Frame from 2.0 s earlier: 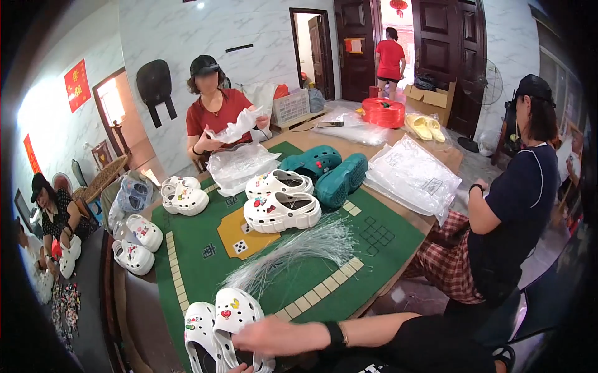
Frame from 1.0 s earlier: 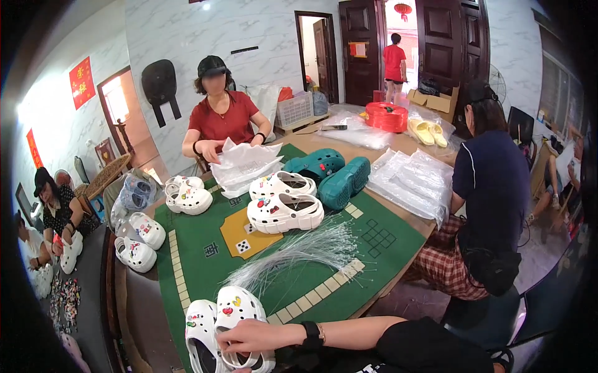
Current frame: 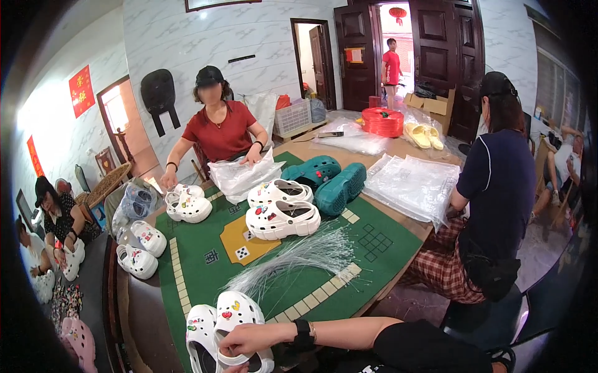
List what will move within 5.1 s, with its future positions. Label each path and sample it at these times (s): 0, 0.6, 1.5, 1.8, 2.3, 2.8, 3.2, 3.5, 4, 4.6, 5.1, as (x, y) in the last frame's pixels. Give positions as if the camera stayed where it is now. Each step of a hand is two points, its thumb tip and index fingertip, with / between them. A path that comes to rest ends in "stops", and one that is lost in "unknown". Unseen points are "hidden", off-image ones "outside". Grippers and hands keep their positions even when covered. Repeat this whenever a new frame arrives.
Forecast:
thin clear plastic tie: hidden (233, 338) hidden hidden (229, 370) outside (211, 346) (236, 358) (253, 357) (237, 367) (241, 369)
left hand: (239, 369)/(237, 366) outside outside outside/(215, 370) outside/(217, 368) (222, 371)/(219, 368) outside (233, 363)/(228, 358) outside/(203, 369) outside/(219, 371) (236, 371)/(234, 365)
right hand: (235, 353)/(233, 354) (245, 335)/(244, 331) (208, 372)/(207, 370) (203, 369)/(209, 366) (221, 367)/(218, 365) (222, 365)/(220, 364) (216, 330)/(211, 332) (240, 351)/(232, 352) (285, 314)/(280, 315) (253, 366)/(246, 363) outside/(249, 371)

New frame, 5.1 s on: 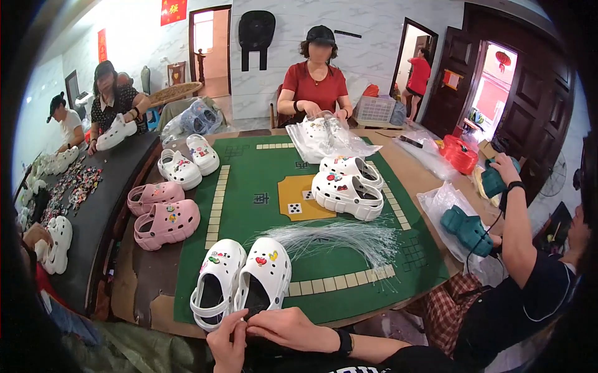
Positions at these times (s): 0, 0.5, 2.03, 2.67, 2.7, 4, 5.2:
thin clear plastic tie: (246, 321) (255, 323) (261, 325) (264, 321) (264, 321) (266, 325) (266, 327)
left hand: (240, 321)/(241, 314) (245, 322)/(247, 319) (256, 327)/(252, 322) (261, 328)/(258, 323) stops
right hand: (251, 331)/(253, 325) (258, 329)/(262, 323) (267, 330)/(263, 322) (267, 328)/(260, 314) (267, 328)/(260, 314) (271, 330)/(267, 321) (272, 331)/(269, 323)

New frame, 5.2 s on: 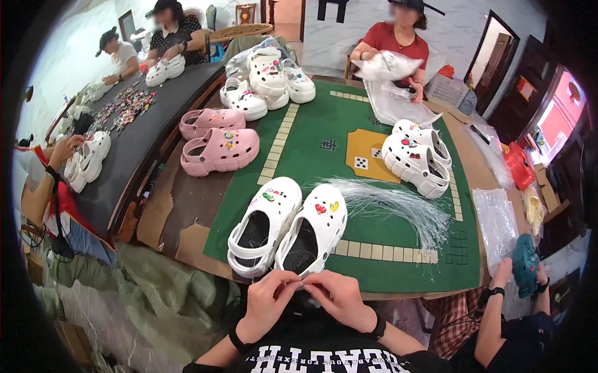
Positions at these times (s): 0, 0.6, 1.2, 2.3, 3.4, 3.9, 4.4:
right hand: (307, 289)/(307, 280) (305, 287)/(306, 280) (303, 287)/(306, 277) (310, 286)/(309, 277) (312, 288)/(313, 282) (311, 286)/(310, 278) (316, 286)/(319, 282)

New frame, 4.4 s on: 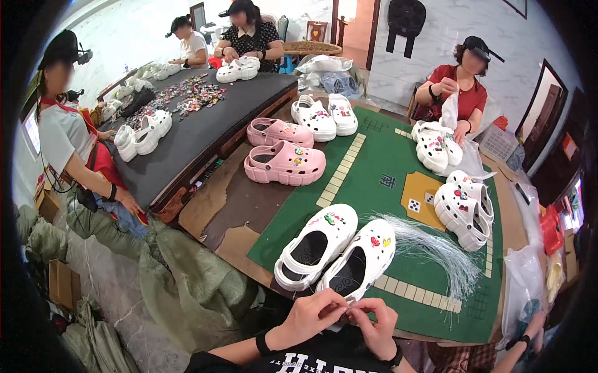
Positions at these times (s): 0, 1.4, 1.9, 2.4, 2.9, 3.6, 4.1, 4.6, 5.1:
left hand: (342, 310)/(343, 303) (338, 309)/(336, 305) (338, 308)/(336, 305) (339, 309)/(337, 306) (338, 309)/(336, 305) (338, 311)/(336, 307) (336, 310)/(335, 306) (329, 305)/(334, 295) (300, 277)/(307, 274)
right hand: (353, 309)/(357, 306) (346, 311)/(350, 304) (344, 311)/(349, 304) (346, 312)/(351, 304) (345, 311)/(350, 305) (345, 312)/(348, 308) (341, 313)/(346, 306) (359, 305)/(362, 300) (365, 302)/(368, 296)

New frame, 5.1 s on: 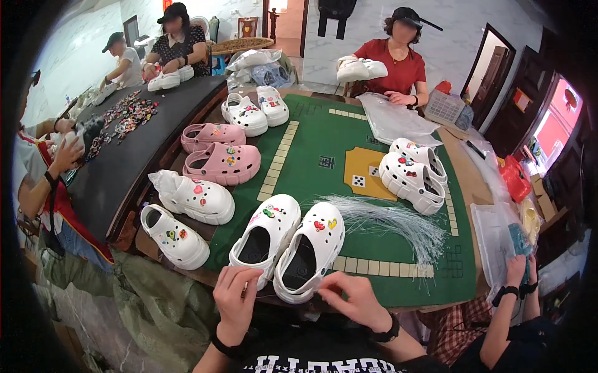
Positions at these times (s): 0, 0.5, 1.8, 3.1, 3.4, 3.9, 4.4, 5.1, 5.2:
white clog with green charm: (264, 237) (263, 238) (264, 238) (266, 237) (266, 238) (269, 242) (268, 247) stops
thin clear plastic tie: (299, 290) (297, 274) (256, 251) (269, 256) (290, 260) (313, 271) (314, 266) (290, 257) (286, 259)
left hand: (252, 278)/(257, 274) (253, 279)/(245, 260) (250, 274)/(233, 248) (248, 272)/(236, 247) (251, 276)/(239, 250) (269, 286)/(261, 264) (256, 288)/(248, 268) (256, 289)/(241, 270) (261, 288)/(248, 269)
right hand: (323, 289)/(324, 283) (331, 277)/(329, 271) (275, 251)/(274, 245) (291, 263)/(283, 256) (317, 263)/(313, 256) (336, 274)/(334, 271) (343, 234)/(337, 229) (321, 252)/(316, 248) (313, 255)/(308, 251)

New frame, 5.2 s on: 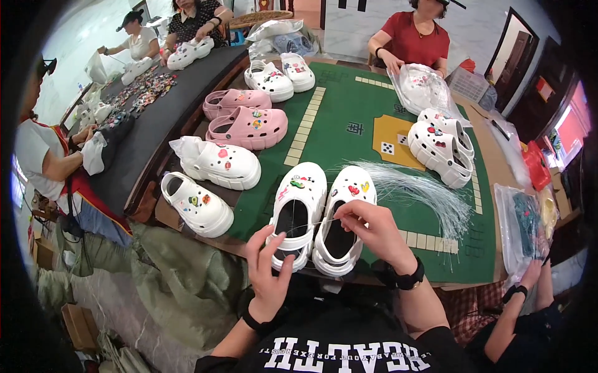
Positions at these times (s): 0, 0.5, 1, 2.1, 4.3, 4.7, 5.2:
white clog with green charm: (298, 212) (302, 208) (302, 208) (302, 208) (460, 214) (475, 213) (472, 208)
white clog with heart charm: (343, 218) (343, 218) (343, 218) (343, 218) (491, 209) (497, 218) (490, 215)
thin clear plastic tie: (316, 224) (333, 227) hidden hidden hidden hidden hidden
bundle of clear plastic ties: (419, 186) (419, 186) (419, 186) (419, 186) (419, 186) (419, 186) (406, 197)
left hand: (288, 254)/(276, 234) (299, 234)/(301, 231) (282, 246)/(285, 229) (335, 284)/(347, 275) (355, 233)/(366, 210) (382, 203)/(391, 165) (354, 198)/(354, 192)
right hand: (345, 220)/(340, 215) (362, 223)/(357, 219) (405, 209)/(407, 205) (412, 221)/(413, 219) (487, 226)/(485, 230) (497, 221)/(496, 221) (485, 219)/(486, 215)

